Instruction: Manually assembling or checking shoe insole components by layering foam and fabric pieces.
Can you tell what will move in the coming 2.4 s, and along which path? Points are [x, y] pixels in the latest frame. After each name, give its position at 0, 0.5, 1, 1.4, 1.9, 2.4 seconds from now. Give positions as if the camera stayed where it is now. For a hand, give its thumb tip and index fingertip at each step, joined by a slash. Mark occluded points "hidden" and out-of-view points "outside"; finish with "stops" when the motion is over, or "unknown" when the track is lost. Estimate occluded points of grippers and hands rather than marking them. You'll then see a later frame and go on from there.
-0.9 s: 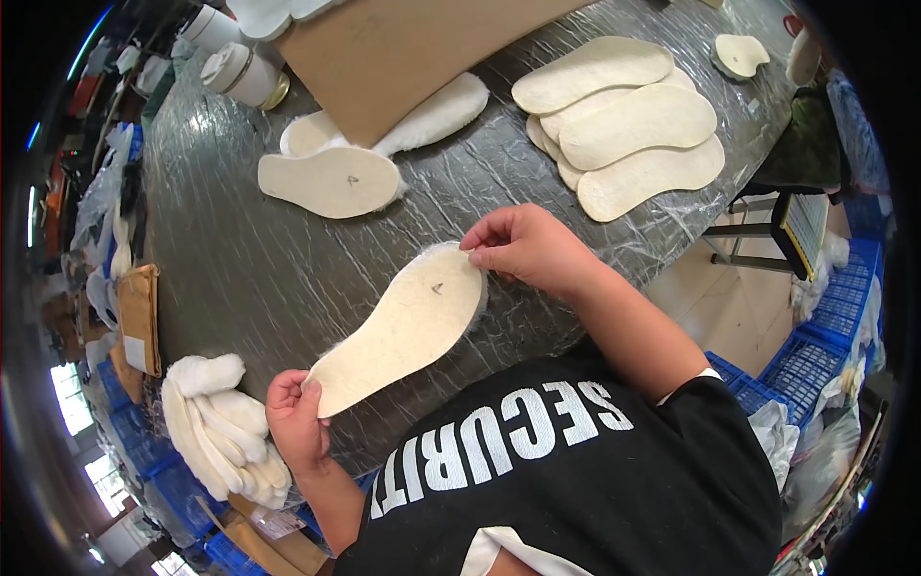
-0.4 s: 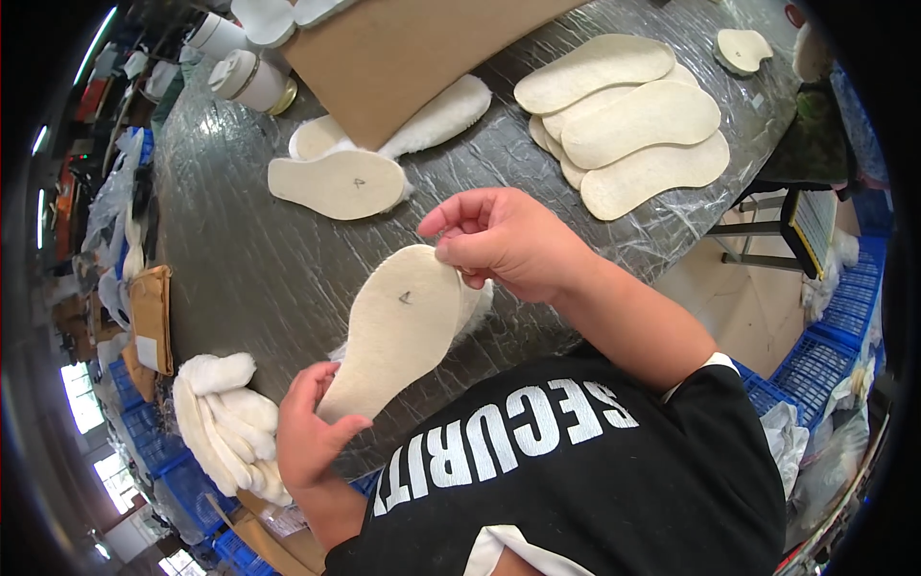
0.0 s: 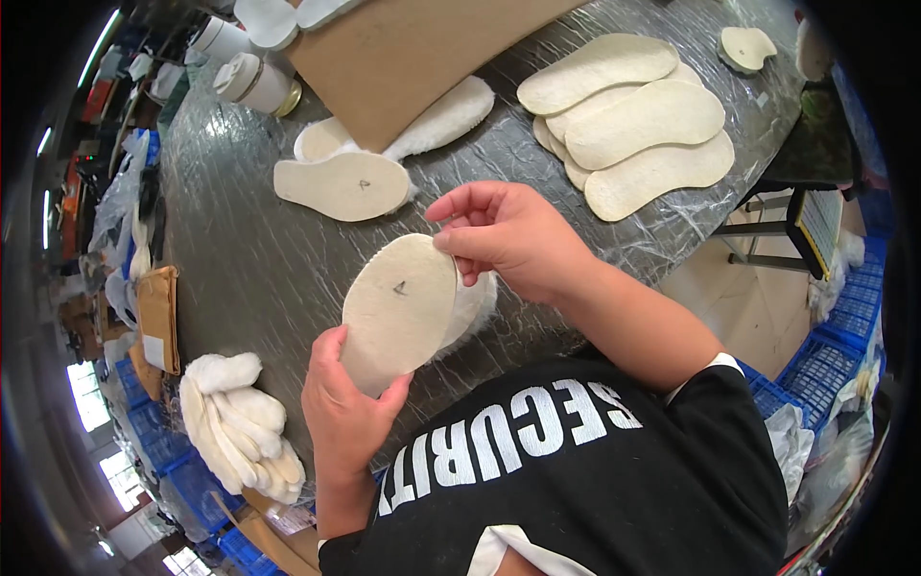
cream flat insole with pen mark: [391, 320] [422, 317] stops
left hand: [402, 378]/[336, 324] [401, 375]/[377, 312] [403, 372]/[379, 307] [410, 370]/[382, 304] [412, 367]/[389, 301] [410, 360]/[391, 296]
right hand: [444, 232]/[432, 218] [502, 265]/[481, 261] unknown

